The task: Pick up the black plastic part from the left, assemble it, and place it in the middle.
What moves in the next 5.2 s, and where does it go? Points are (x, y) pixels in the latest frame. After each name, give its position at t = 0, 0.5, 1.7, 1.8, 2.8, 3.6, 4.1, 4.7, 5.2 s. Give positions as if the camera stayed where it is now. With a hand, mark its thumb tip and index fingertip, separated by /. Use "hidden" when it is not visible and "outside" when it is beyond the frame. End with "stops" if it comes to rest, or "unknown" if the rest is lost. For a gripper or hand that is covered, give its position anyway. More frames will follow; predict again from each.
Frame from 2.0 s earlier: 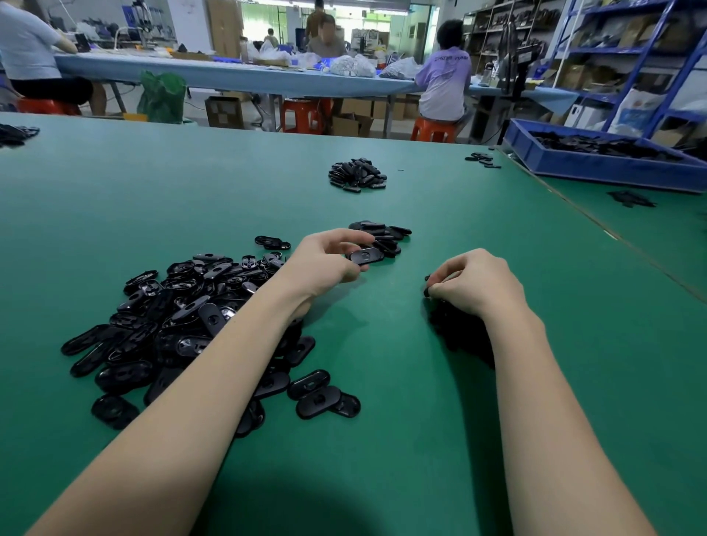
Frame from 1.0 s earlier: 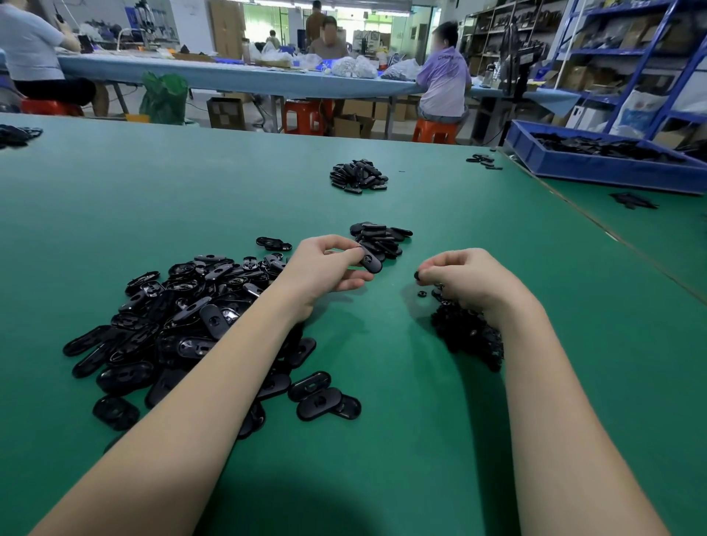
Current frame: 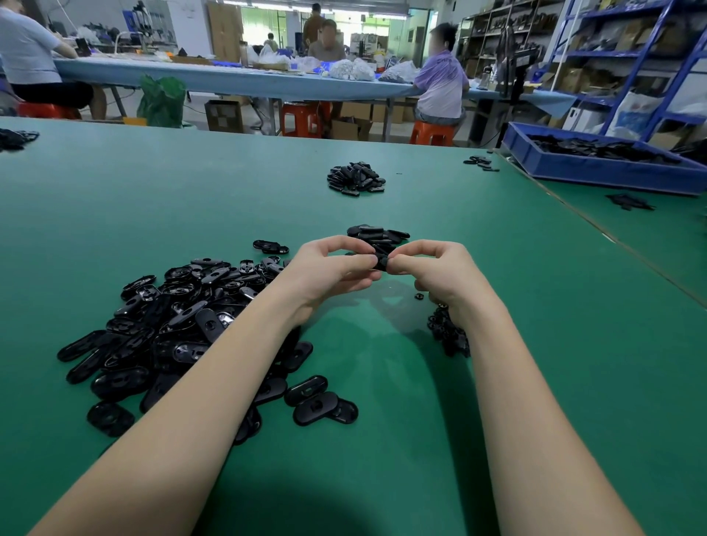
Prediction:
black oval plastic part: (380, 261) (380, 262) (371, 267) (370, 260) (371, 235) stops
black oval plastic part: hidden hidden hidden hidden hidden (321, 280) (324, 289) (360, 265) (364, 266)
small black plastic insert: hidden hidden hidden hidden hidden hidden (419, 296) (417, 295) (389, 265)
left hand: (374, 263)/(372, 253) (375, 265)/(372, 255) (369, 276)/(370, 265) (369, 270)/(370, 258) (351, 237)/(357, 236) (315, 270)/(322, 268) (315, 282)/(323, 280) (360, 253)/(357, 246) (358, 263)/(363, 252)
right hand: (391, 265)/(391, 261) (385, 264)/(395, 260) (376, 273)/(386, 274) (378, 265)/(388, 263) (399, 269)/(400, 272) (390, 279)/(390, 282) (407, 271)/(406, 275) (434, 295)/(418, 291) (390, 267)/(392, 264)

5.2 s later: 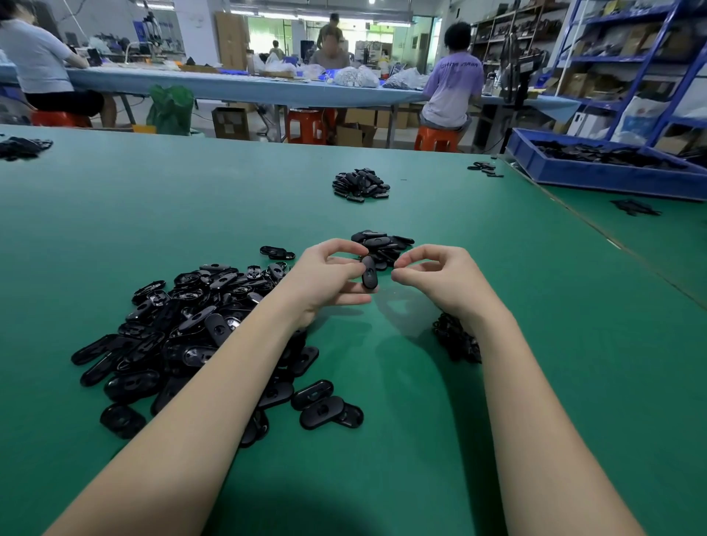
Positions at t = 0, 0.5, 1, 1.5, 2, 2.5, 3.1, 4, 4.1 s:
black oval plastic part: (369, 272) (380, 267) (384, 269) (383, 268) (377, 270) (374, 270) (375, 272) (376, 238) (376, 238)
left hand: (363, 269)/(368, 258) (373, 285)/(381, 259) (375, 286)/(384, 265) (373, 280)/(380, 271) (375, 280)/(379, 271) (374, 280)/(378, 273) (375, 281)/(375, 267) (362, 237)/(358, 238) (351, 246)/(353, 251)
right hand: (395, 273)/(397, 271) (391, 265)/(391, 264) (390, 267)/(393, 261) (378, 278)/(396, 276) (386, 280)/(393, 280) (380, 276)/(389, 280) (387, 270)/(394, 272) (389, 274)/(391, 277) (384, 276)/(386, 277)

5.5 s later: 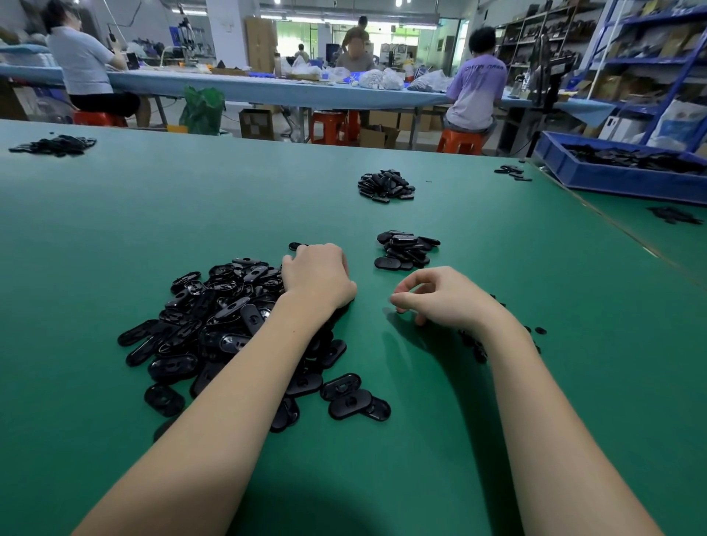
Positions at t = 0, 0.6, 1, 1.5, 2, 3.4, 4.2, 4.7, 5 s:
black oval plastic part: hidden (362, 279) (409, 256) (410, 270) (412, 268) (412, 266) (408, 263) (407, 256) (407, 268)
small black plastic insert: hidden hidden hidden hidden (459, 321) (419, 262) hidden hidden hidden
left hand: (344, 277)/(341, 271) (363, 257)/(365, 252) (398, 252)/(409, 248) (399, 271)/(404, 260) (397, 270)/(407, 263) (405, 273)/(415, 262) (404, 277)/(409, 266) (405, 268)/(405, 256) (402, 277)/(400, 268)
right hand: (392, 298)/(396, 299) (393, 290)/(395, 293) (411, 264)/(412, 260) (449, 281)/(444, 278) (464, 323)/(459, 321) (421, 262)/(422, 263) (415, 271)/(422, 273) (412, 263)/(424, 265) (422, 268)/(430, 268)

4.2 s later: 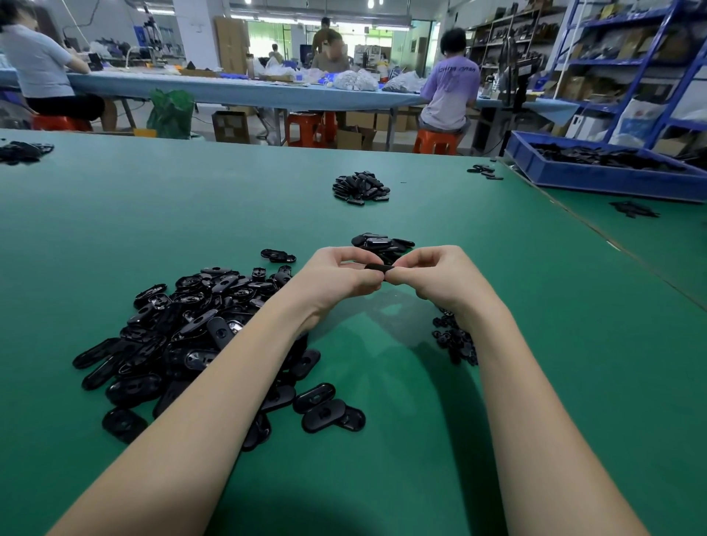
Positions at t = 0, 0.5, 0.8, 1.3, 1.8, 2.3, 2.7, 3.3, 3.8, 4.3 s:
black oval plastic part: (379, 267) (378, 261) (379, 272) (381, 243) stops
black oval plastic part: hidden hidden hidden hidden hidden hidden (316, 219) (376, 275) (373, 270) (373, 268)
small black plastic insert: hidden hidden hidden hidden hidden hidden hidden (433, 292) (420, 287) (380, 265)
left hand: (377, 281)/(381, 270) (377, 272)/(377, 260) (375, 282)/(373, 272) (376, 243)/(373, 236) (322, 249)/(323, 243) (273, 260)/(291, 255) (313, 214)/(322, 202) (365, 283)/(373, 264) (365, 278)/(367, 261) (374, 276)/(374, 259)
right hand: (388, 275)/(394, 277) (385, 267)/(396, 269) (395, 272)/(403, 271) (405, 274)/(406, 278) (396, 278)/(396, 282) (379, 292)/(382, 297) (392, 284)/(394, 289) (447, 297)/(438, 295) (422, 285)/(426, 285) (382, 266)/(386, 268)

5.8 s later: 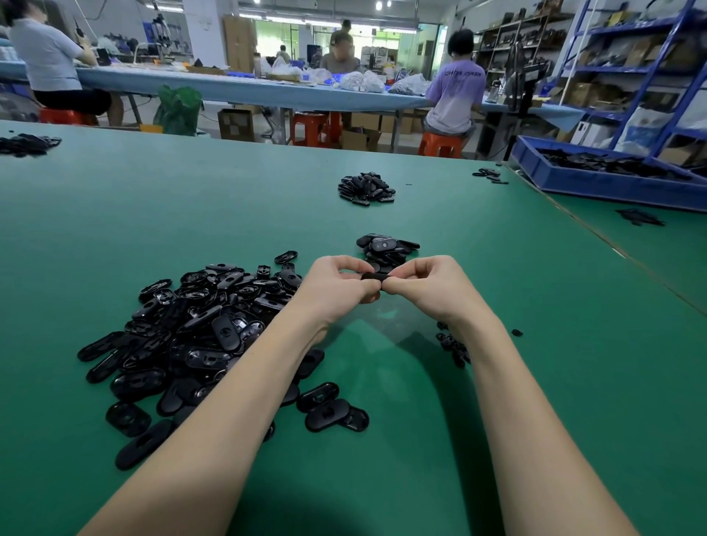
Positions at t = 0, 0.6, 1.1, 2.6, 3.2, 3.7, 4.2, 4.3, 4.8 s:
black oval plastic part: (376, 276) (380, 277) (411, 267) hidden (417, 269) stops
black oval plastic part: hidden hidden hidden (378, 281) (395, 284) (396, 290) (393, 289) (391, 287) (386, 282)
small black plastic insert: hidden hidden hidden hidden (438, 293) (438, 293) (435, 294) (423, 277) (401, 276)
left hand: (377, 287)/(372, 275) (374, 282)/(374, 270) (387, 287)/(387, 288) (390, 291)/(386, 263) (398, 294)/(389, 281) (399, 297)/(389, 286) (395, 297)/(388, 284) (393, 296)/(386, 284) (389, 290)/(382, 277)
right hand: (384, 283)/(389, 284) (388, 286)/(389, 275) (417, 267)/(425, 265) (386, 279)/(382, 275) (452, 289)/(443, 288) (448, 306)/(441, 299) (443, 298)/(443, 297) (423, 278)/(427, 281) (401, 277)/(405, 274)

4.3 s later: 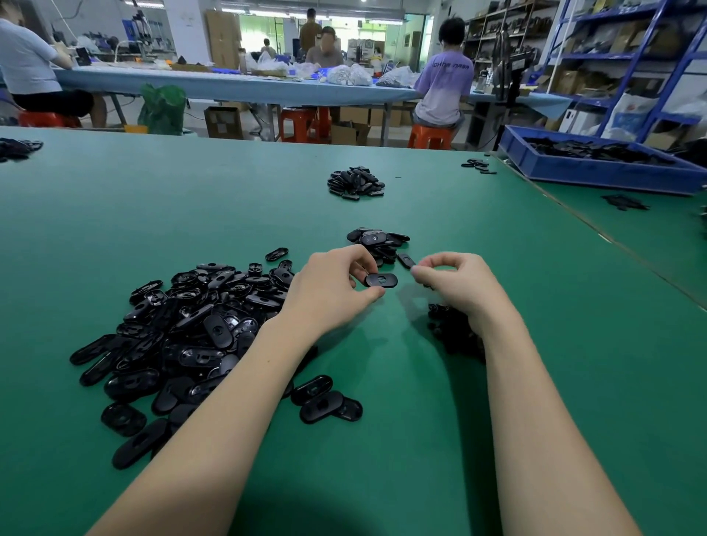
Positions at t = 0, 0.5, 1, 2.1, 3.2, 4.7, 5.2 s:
black oval plastic part: (381, 280) (376, 274) (374, 275) (371, 271) (371, 263) (371, 265) (375, 259)
small black plastic insert: (412, 269) (391, 268) (390, 271) hidden hidden hidden hidden
left hand: (383, 289)/(376, 276) (379, 283)/(371, 270) (377, 285)/(369, 271) (377, 279)/(373, 267) (376, 264)/(373, 259) (374, 273)/(370, 263) (367, 260)/(366, 252)
right hand: (412, 269)/(417, 273) (391, 269)/(395, 266) (390, 268)/(396, 267) (383, 271)/(383, 270) (381, 268)/(389, 269) (376, 272)/(388, 269) (386, 268)/(386, 256)

